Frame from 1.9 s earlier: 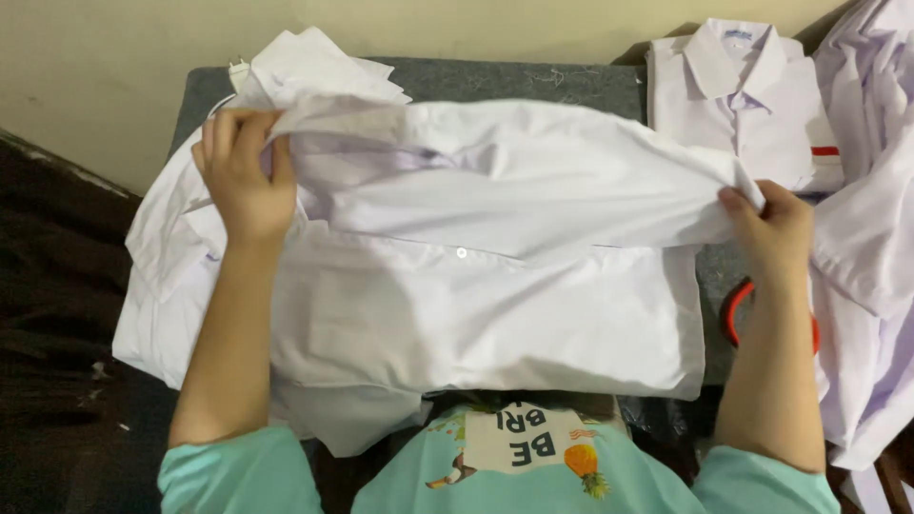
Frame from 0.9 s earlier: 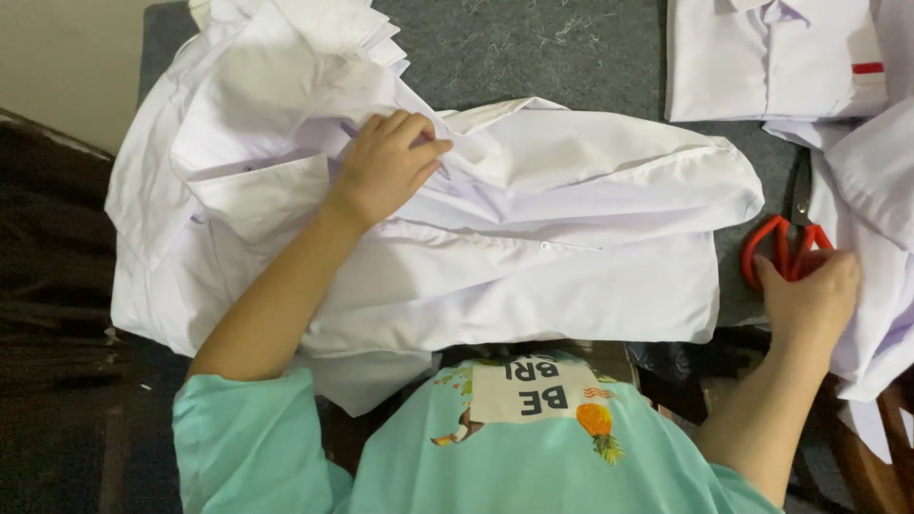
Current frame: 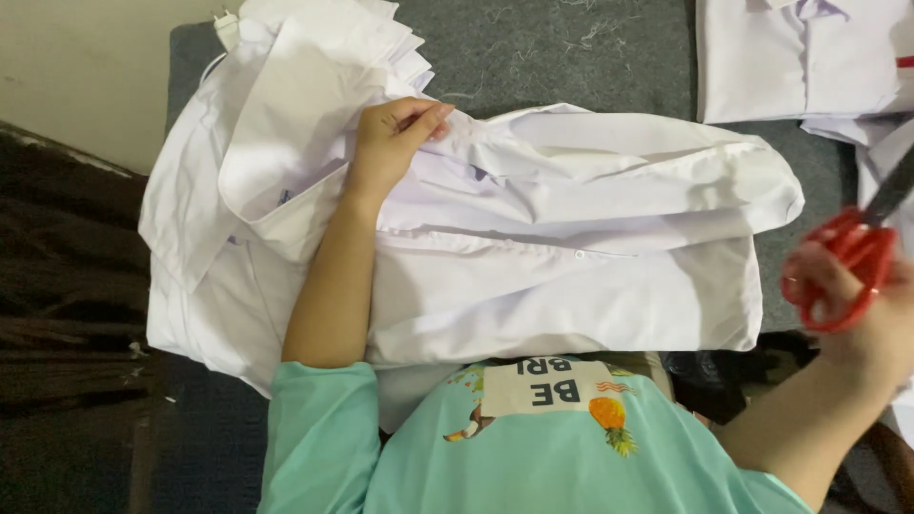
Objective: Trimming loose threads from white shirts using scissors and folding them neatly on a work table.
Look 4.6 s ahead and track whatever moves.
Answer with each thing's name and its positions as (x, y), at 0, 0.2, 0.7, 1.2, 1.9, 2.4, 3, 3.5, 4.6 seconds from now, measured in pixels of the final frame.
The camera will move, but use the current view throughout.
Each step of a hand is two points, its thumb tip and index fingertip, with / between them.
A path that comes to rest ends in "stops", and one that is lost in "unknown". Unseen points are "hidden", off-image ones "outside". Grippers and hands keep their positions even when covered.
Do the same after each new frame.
white button-up shirt: (493, 236) (490, 234) (476, 234) (475, 234) (477, 237) (483, 236) (474, 236) (466, 240) (455, 252)
red-handled scissors: (864, 231) (673, 227) (519, 253) (509, 223) (507, 226) (727, 203) (804, 225) (814, 210) (832, 223)
left hand: (445, 109)/(450, 115) (443, 104)/(449, 109) (449, 105)/(453, 114) (449, 106)/(452, 114) (452, 109)/(454, 115) (441, 102)/(454, 103) outside (351, 62)/(298, 40) (224, 214)/(213, 208)
right hand: (807, 253)/(827, 241) (671, 263)/(654, 253) (539, 246)/(507, 294) (535, 201)/(505, 264) (528, 208)/(503, 269) (697, 219)/(703, 237) (788, 255)/(823, 235) (806, 241)/(846, 234) (764, 226)/(771, 224)

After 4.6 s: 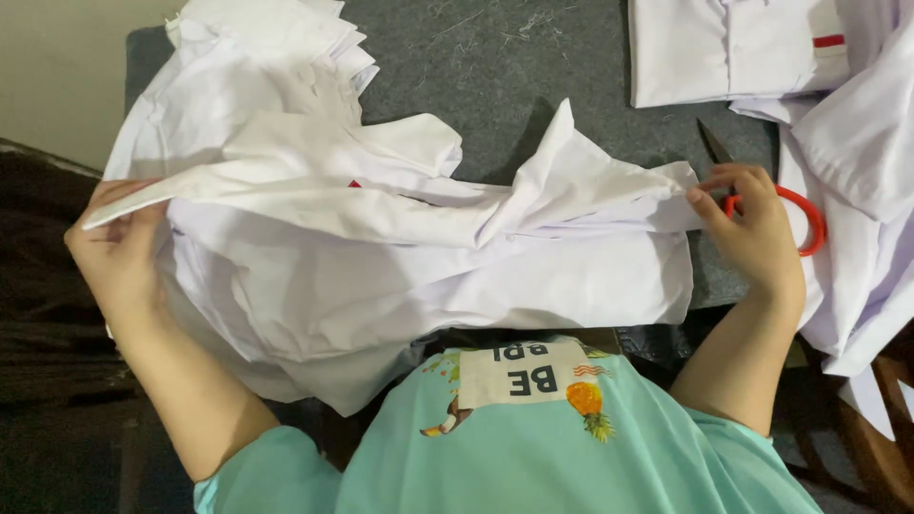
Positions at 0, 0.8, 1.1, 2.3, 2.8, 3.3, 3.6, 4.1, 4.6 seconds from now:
white button-up shirt: (414, 236) (419, 223) (420, 195) (406, 198) (407, 205) (403, 208) (407, 207) (413, 217) (411, 218)
left hand: (165, 195)/(154, 189) (166, 165)/(149, 162) (152, 118)/(147, 100) (598, 173)/(592, 114) (599, 180)/(593, 147) (595, 183)/(590, 150) (595, 184)/(589, 153) (600, 188)/(584, 164) (595, 201)/(580, 180)
right hand: (692, 195)/(701, 193) (619, 142)/(628, 139) (689, 36)/(713, 31) (618, 41)/(614, 46) outside (620, 63)/(614, 61) (628, 28)/(619, 34) outside (475, 57)/(479, 49)

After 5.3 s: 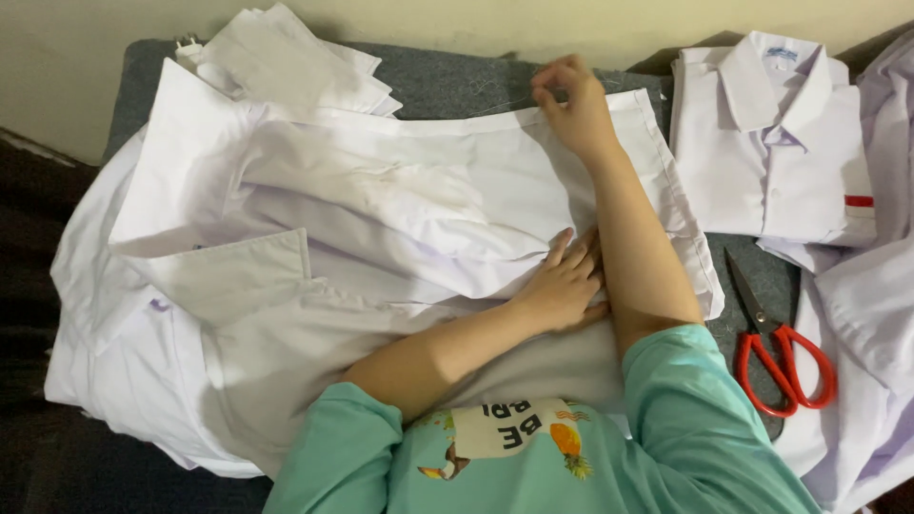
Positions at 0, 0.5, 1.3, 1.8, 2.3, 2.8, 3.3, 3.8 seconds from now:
white button-up shirt: (407, 278) (400, 275) (424, 277) stops
left hand: (607, 313)/(599, 276) (532, 230)/(500, 188) (446, 158)/(453, 139) (448, 159)/(454, 139) (451, 143)/(454, 130) (460, 151)/(456, 126) (472, 133)/(448, 120) (447, 140)/(449, 137)
right hand: (541, 97)/(537, 71) (497, 172)/(490, 165) (478, 146)/(471, 138) (484, 129)/(477, 131) (535, 80)/(542, 95) (577, 102)/(587, 71) (617, 103)/(643, 79) (621, 106)/(621, 94)

